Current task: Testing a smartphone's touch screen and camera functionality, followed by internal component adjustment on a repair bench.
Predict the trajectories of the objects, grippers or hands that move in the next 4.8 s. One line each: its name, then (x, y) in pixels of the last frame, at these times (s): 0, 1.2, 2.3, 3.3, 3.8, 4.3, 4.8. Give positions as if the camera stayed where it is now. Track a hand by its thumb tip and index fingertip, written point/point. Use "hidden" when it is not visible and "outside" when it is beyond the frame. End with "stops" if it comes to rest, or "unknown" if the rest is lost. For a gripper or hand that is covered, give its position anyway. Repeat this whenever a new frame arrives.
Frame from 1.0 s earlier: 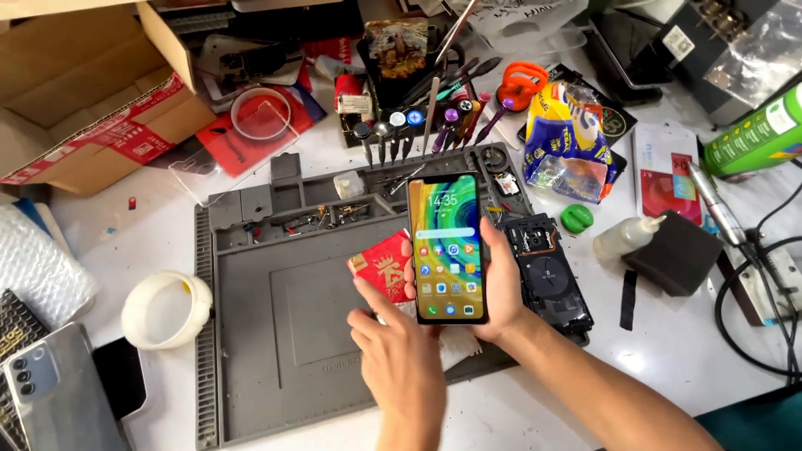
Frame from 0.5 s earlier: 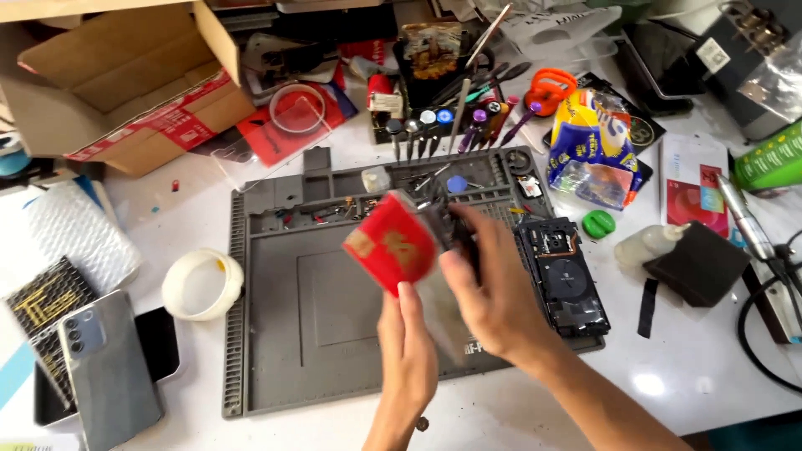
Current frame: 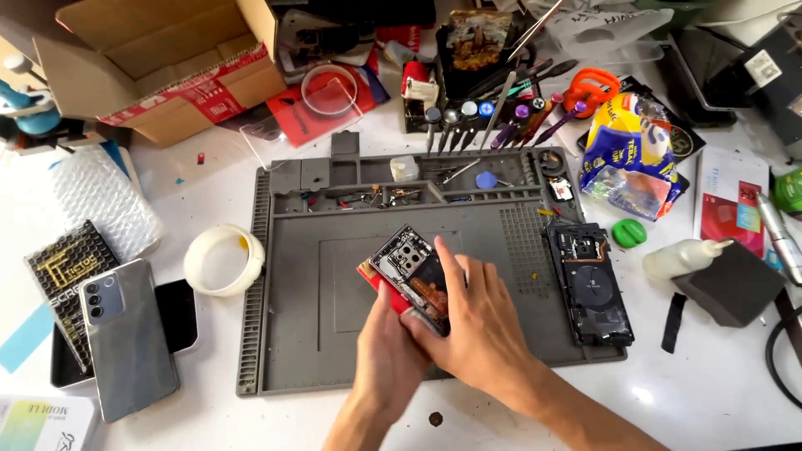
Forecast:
smartphone with exposed internals: (420, 281) (430, 296) (426, 292) (427, 290) (417, 288) stops
left hand: (388, 281)/(432, 263) (388, 268)/(377, 273) (375, 278)/(380, 251) (391, 284)/(378, 262) stops
right hand: (405, 316)/(440, 240) (462, 294)/(456, 261) (453, 287)/(450, 252) (453, 279)/(450, 254) (413, 317)/(411, 313) (402, 323)/(408, 328) (496, 191)/(495, 188)

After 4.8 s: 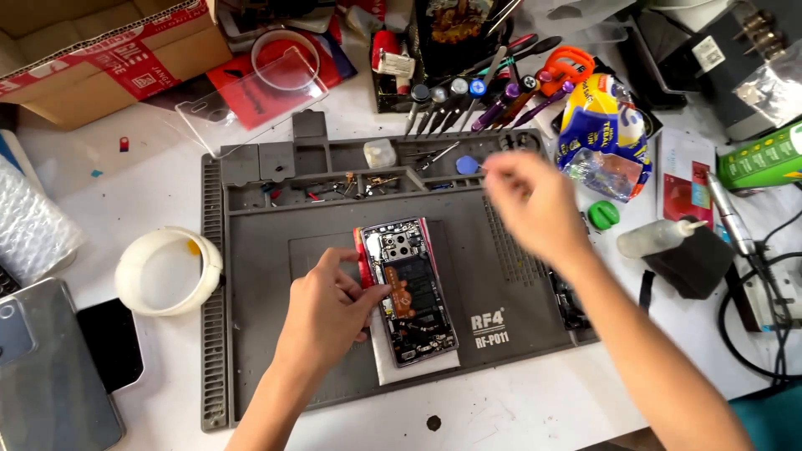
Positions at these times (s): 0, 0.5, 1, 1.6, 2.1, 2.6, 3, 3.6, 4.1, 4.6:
red precision screwdriver: (543, 101) (533, 90) (554, 113) (402, 274) (390, 278) (380, 267) (379, 263) (374, 263) (405, 247) (459, 265)
left hand: (384, 287)/(357, 263) (386, 286)/(366, 261) (384, 288)/(363, 260) (382, 288)/(360, 261) (379, 288)/(360, 262) (375, 288)/(361, 263) (378, 288)/(361, 262) (377, 288)/(360, 263) (390, 285)/(361, 261) (382, 337)/(382, 334)
right hand: (483, 180)/(481, 176) (510, 116)/(515, 115) (539, 119)/(540, 117) (410, 303)/(406, 242) (403, 310)/(405, 241) (391, 295)/(376, 230) (381, 301)/(366, 231) (380, 297)/(363, 227) (409, 268)/(395, 197) (455, 280)/(447, 222)

